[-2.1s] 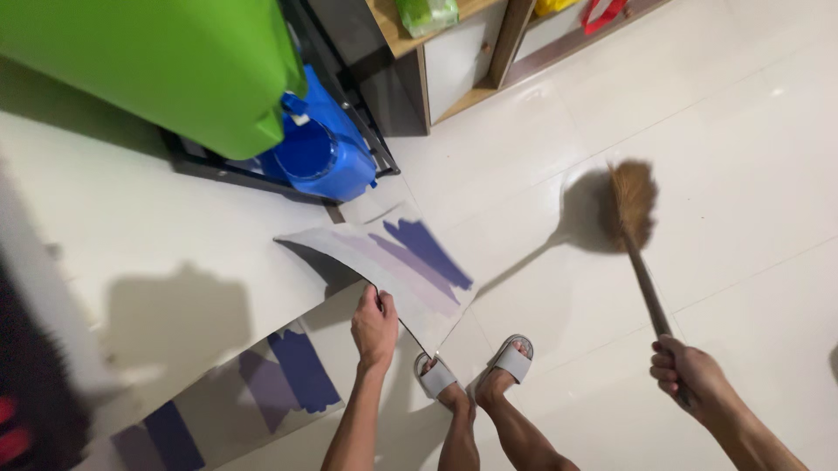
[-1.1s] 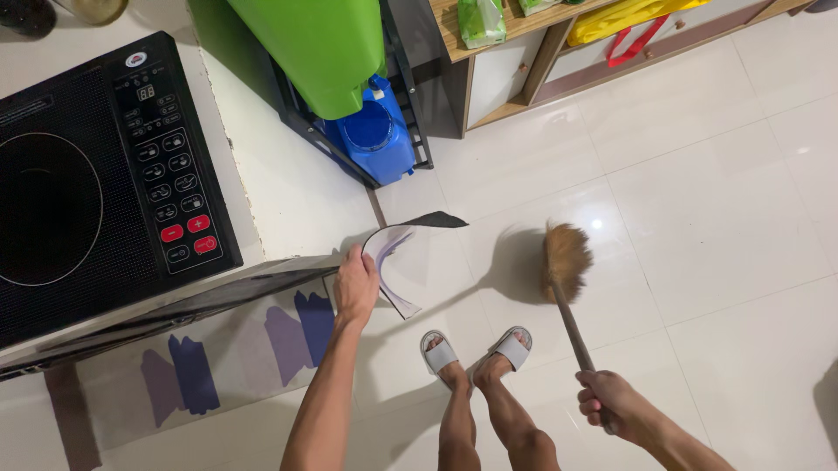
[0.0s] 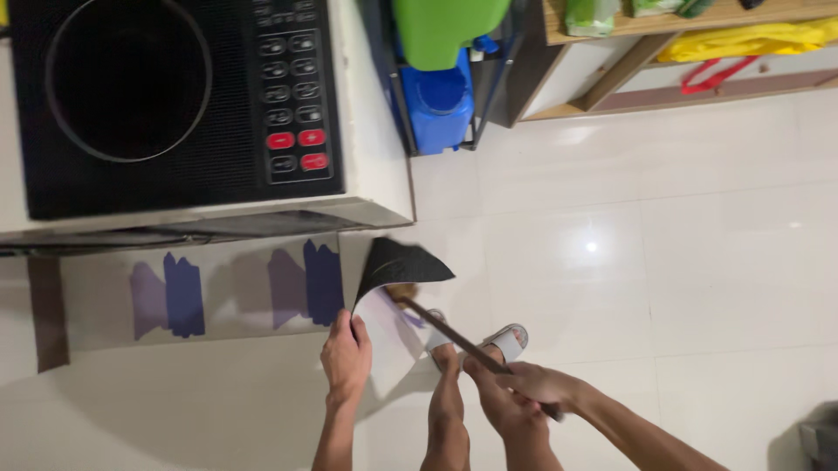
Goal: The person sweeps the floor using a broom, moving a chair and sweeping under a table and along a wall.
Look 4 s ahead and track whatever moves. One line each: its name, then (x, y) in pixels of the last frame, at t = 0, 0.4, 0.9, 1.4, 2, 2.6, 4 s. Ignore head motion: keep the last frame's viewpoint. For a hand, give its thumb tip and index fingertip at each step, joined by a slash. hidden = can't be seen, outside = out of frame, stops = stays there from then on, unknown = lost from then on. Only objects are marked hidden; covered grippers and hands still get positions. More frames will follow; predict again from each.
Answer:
brown bristle broom with wooden handle: (432, 321) (388, 285) (611, 247) (493, 207) (674, 173) (583, 136) (687, 201)
small gray mat with purple stripes and black backing: (390, 290) (303, 288) (429, 281) (462, 262) (474, 241) (508, 211) (494, 243)
left hand: (356, 318)/(353, 319) (340, 318)/(334, 317) (400, 300)/(397, 303) (434, 292)/(434, 300) (464, 265)/(462, 268) (485, 234)/(480, 240) (475, 260)/(470, 266)
right hand: (498, 376)/(504, 388) (440, 309)/(433, 318) (676, 312)/(664, 320) (603, 221)/(586, 235) (747, 209)/(720, 216) (690, 220)/(670, 228) (727, 284)/(716, 290)

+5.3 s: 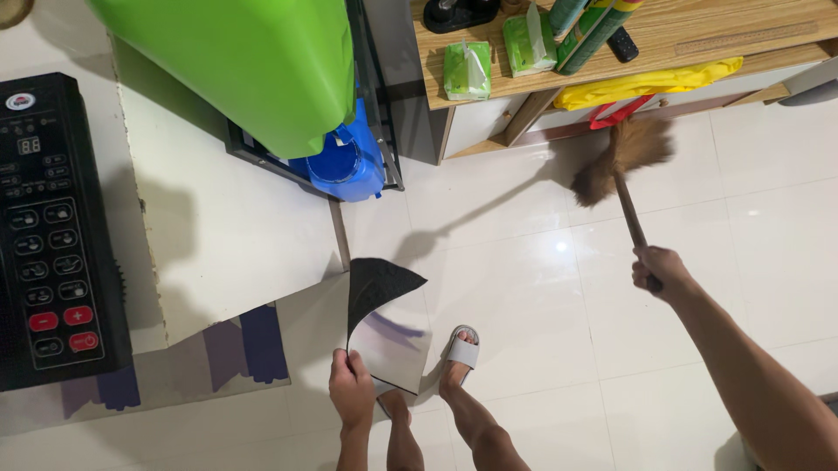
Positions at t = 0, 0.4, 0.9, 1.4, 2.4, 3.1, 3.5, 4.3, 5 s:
brown bristle broom with wooden handle: (623, 196) (476, 274) (532, 296) (615, 278) (628, 317) (586, 251) (493, 221) (475, 211) (616, 356)
small gray mat with purple stripes and black backing: (384, 322) (374, 327) (376, 339) (380, 336) (384, 336) (495, 240) (431, 252) (429, 236) (429, 236)
left hand: (354, 352)/(355, 362) (345, 365)/(346, 374) (355, 367)/(356, 374) (348, 368)/(349, 375) (358, 367)/(357, 372) (500, 284)/(498, 291) (362, 269)/(355, 270) (391, 308)/(379, 294) (517, 383)/(532, 365)
right hand: (632, 248)/(635, 252) (578, 351)/(560, 344) (618, 356)/(616, 362) (649, 379)/(647, 374) (675, 395)/(671, 397) (594, 316)/(590, 314) (473, 250)/(475, 253) (451, 258)/(453, 262) (596, 465)/outside

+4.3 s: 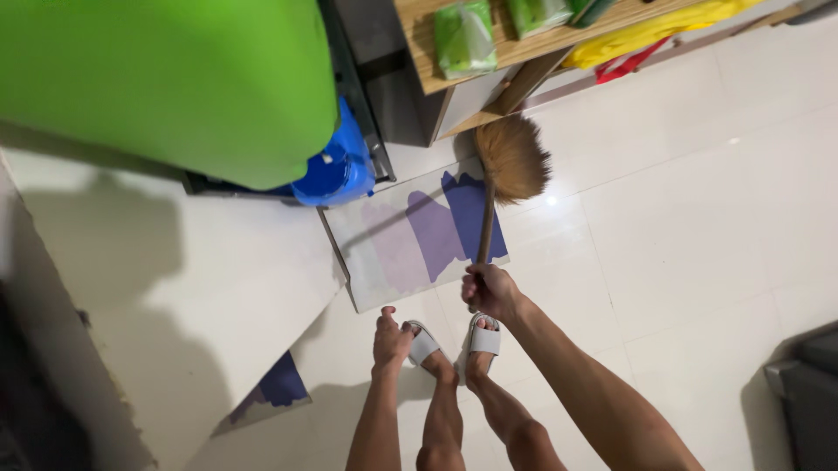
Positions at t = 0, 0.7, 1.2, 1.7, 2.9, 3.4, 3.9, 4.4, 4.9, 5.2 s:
brown bristle broom with wooden handle: (488, 209) (675, 354) outside outside outside outside outside outside outside outside
left hand: (408, 325)/(391, 311) (569, 399)/(582, 376) outside outside outside outside outside outside outside outside
right hand: (469, 266)/(472, 271) outside outside outside outside outside outside outside outside outside

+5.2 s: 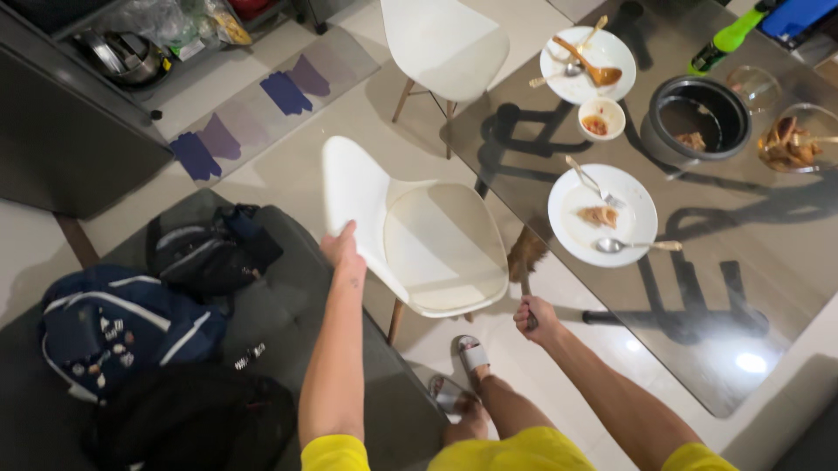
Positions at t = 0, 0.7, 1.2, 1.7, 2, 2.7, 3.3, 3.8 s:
brown bristle broom with wooden handle: (525, 275) (501, 232) (417, 192) (356, 173) (359, 176) (327, 146) (330, 143) (410, 150)
white plastic chair with wooden legs: (414, 238) (402, 188) (361, 135) (290, 94) (285, 84) (279, 95) (260, 105) (273, 110)
left hand: (354, 221)/(344, 217) (351, 128)/(345, 124) (308, 60)/(303, 57) (212, 29)/(198, 10) (198, 19)/outside (204, 74)/(195, 77) (237, 132)/(212, 131) (370, 189)/(367, 179)
right hand: (518, 297)/(526, 302) (477, 236)/(481, 237) (410, 194)/(414, 199) (359, 194)/(358, 196) (362, 200)/(360, 203) (325, 165)/(322, 167) (332, 176)/(328, 179) (393, 193)/(394, 201)

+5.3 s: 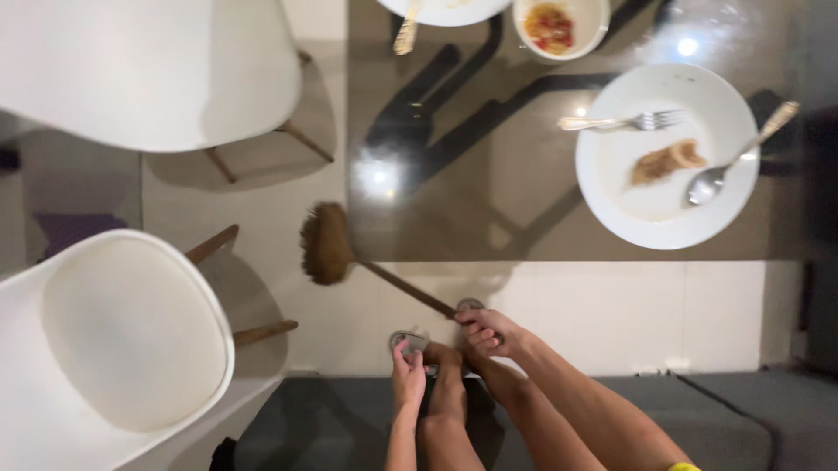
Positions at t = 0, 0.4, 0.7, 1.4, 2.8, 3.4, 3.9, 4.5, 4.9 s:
brown bristle broom with wooden handle: (380, 272) (544, 260) (550, 273) (527, 282) (561, 319) (687, 319) (450, 312) (684, 314) (661, 336)
left hand: (417, 352)/(406, 342) (450, 344)/(438, 333) (466, 343)/(453, 330) (482, 326)/(478, 320) (488, 374)/(485, 369) (508, 371)/(507, 365) (472, 376)/(465, 375) (506, 367)/(501, 365) (529, 349)/(525, 350)
right hand: (461, 313)/(479, 320) (615, 329)/(611, 329) (639, 361)/(615, 347) (562, 367)/(549, 358) (610, 402)/(597, 395) (697, 423)/(691, 404) (502, 382)/(486, 369) (696, 417)/(681, 408) (652, 452)/(644, 461)

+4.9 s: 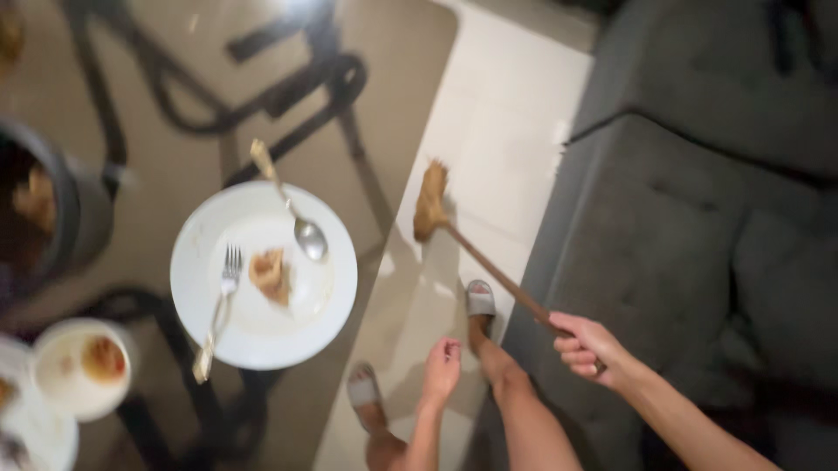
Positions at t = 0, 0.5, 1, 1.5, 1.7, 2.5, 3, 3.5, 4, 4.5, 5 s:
brown bristle broom with wooden handle: (469, 246) (469, 402) outside (471, 462) (464, 412) (493, 415) (495, 305) (539, 233) (434, 360) (467, 272) (480, 221)
left hand: (455, 339)/(457, 339) (429, 407)/(429, 406) (423, 421)/(421, 424) (412, 418)/(412, 418) (402, 407)/(404, 403) (403, 392)/(400, 393) (400, 378)/(403, 380) (445, 347)/(445, 349) (458, 391)/(456, 396) (450, 385)/(448, 386) (452, 382)/(451, 386)
right hand: (555, 315)/(559, 326) outside outside (456, 450)/(458, 466) (414, 406)/(419, 413) outside (462, 339)/(468, 353) (546, 351)/(542, 356) (511, 387)/(511, 394) (546, 292)/(546, 292) (546, 284)/(544, 286)

